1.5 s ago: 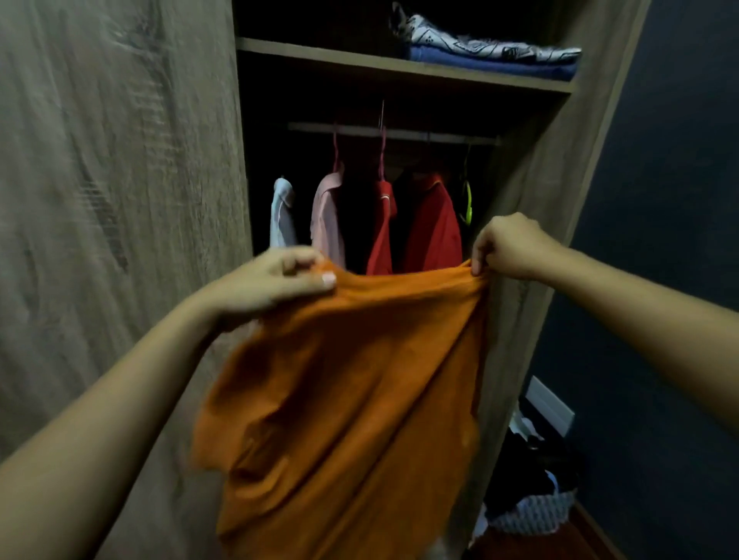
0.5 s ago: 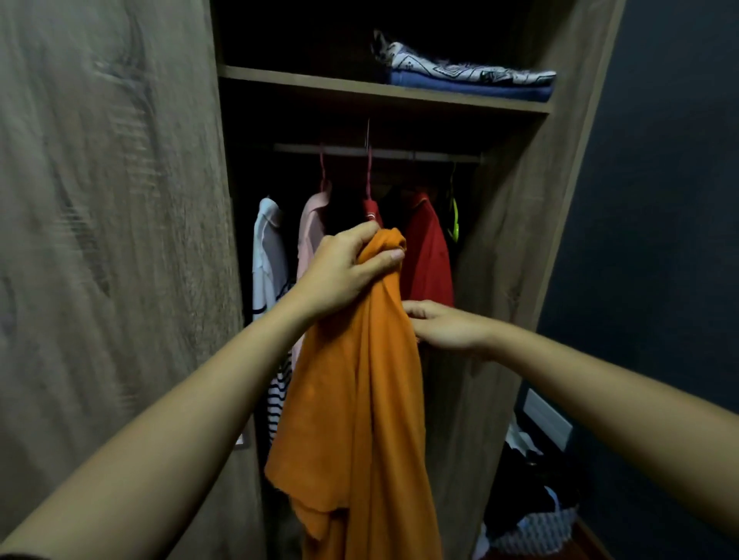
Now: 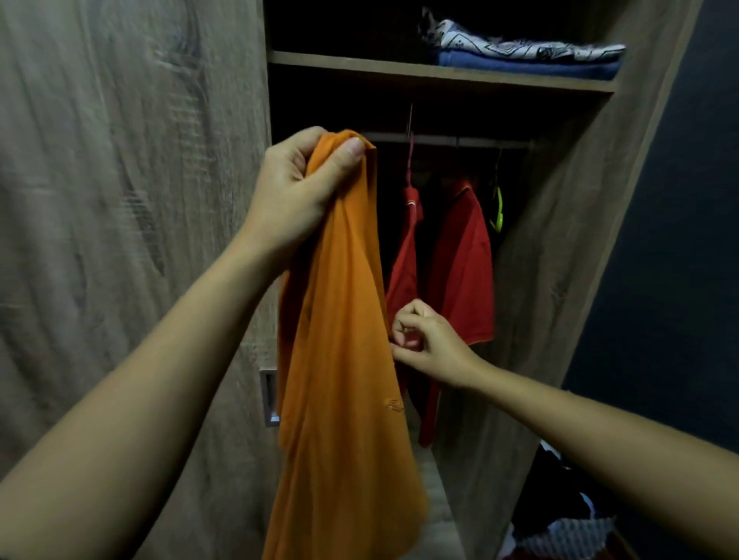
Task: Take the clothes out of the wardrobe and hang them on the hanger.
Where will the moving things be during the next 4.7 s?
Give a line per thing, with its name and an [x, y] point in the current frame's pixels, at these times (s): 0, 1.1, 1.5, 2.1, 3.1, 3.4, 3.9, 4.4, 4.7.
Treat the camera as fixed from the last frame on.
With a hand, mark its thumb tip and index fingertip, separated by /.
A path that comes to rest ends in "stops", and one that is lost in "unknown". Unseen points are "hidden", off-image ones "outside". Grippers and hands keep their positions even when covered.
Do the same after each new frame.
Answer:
orange t-shirt: [341, 369] [481, 369] [566, 344] [549, 338] [493, 365] [451, 418] [469, 417] [408, 435] [372, 420]
lime green plastic hanger: [499, 208] [499, 208] [507, 178] [502, 184] [424, 292] [424, 279] [432, 261] [424, 299] [408, 282]
left hand: [360, 146]/[353, 174] [497, 258]/[479, 264] [531, 198]/[506, 181] [509, 188]/[498, 189] [361, 309]/[362, 309] [358, 289]/[352, 282] [359, 391]/[361, 388] [349, 315]/[344, 269] [318, 297]/[325, 276]
right hand: [387, 347]/[395, 348] [567, 269]/[547, 252] [570, 261]/[553, 242] [565, 264]/[550, 242] [491, 285]/[464, 240] [438, 262]/[436, 244] [456, 222]/[445, 214] [446, 270]/[440, 266] [476, 276]/[471, 301]

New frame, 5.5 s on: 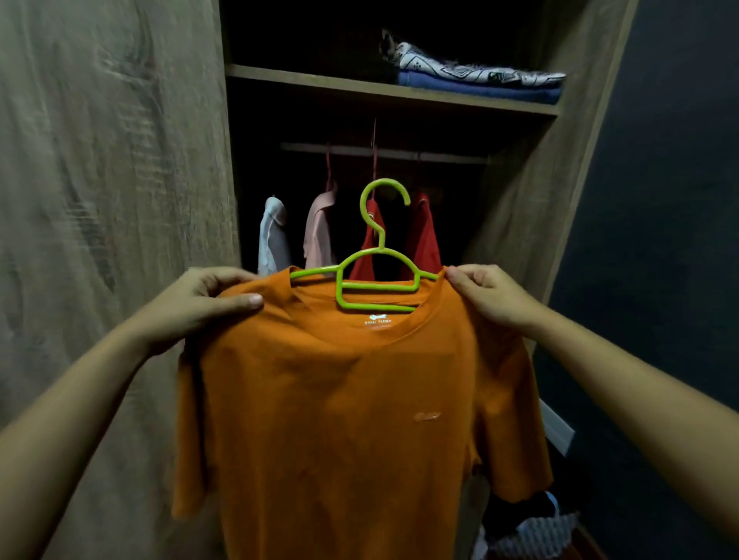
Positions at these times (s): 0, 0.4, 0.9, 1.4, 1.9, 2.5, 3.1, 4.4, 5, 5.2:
orange t-shirt: [346, 427] [360, 419] [356, 402] [360, 415] [425, 401] [486, 307] [452, 284] [447, 311] stops
lime green plastic hanger: [379, 279] [392, 267] [378, 273] [410, 268] [484, 242] [497, 188] [470, 175] [418, 196] hidden hidden
wooden sliding wardrobe door: [113, 277] [113, 277] [113, 277] [113, 277] [113, 277] [113, 277] [113, 277] [113, 277] [87, 308] [115, 305]
left hand: [264, 299]/[277, 288] [287, 277]/[296, 273] [263, 280]/[275, 267] [332, 284]/[336, 280] [467, 277]/[470, 289] [446, 207]/[414, 192] [425, 219]/[411, 194] [276, 305]/[270, 267] [211, 348]/[220, 308] [222, 345]/[240, 308]
right hand: [450, 267]/[445, 295] [489, 274]/[475, 288] [519, 268]/[510, 284] [441, 266]/[435, 264] [472, 247]/[465, 260] [487, 221]/[488, 197] [456, 194]/[457, 199] [289, 401]/[291, 373] [243, 439]/[238, 425] [262, 435]/[270, 432]

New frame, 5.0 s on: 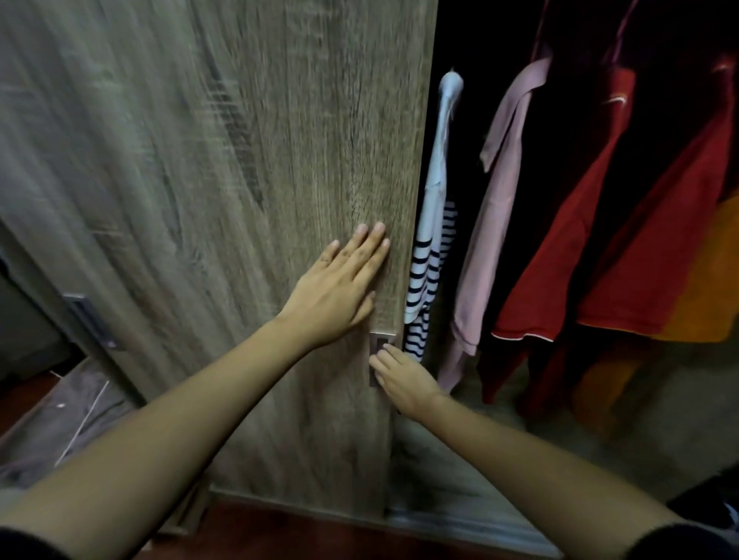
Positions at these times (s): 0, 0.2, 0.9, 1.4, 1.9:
wooden sliding wardrobe door: [237, 231] [265, 228] [605, 221] outside outside
left hand: [368, 292]/[379, 240] [381, 291]/[404, 244] [638, 311]/[693, 269] outside outside
right hand: [388, 388]/[381, 369] [410, 391]/[415, 385] [619, 419]/[594, 387] [733, 426]/[714, 394] outside

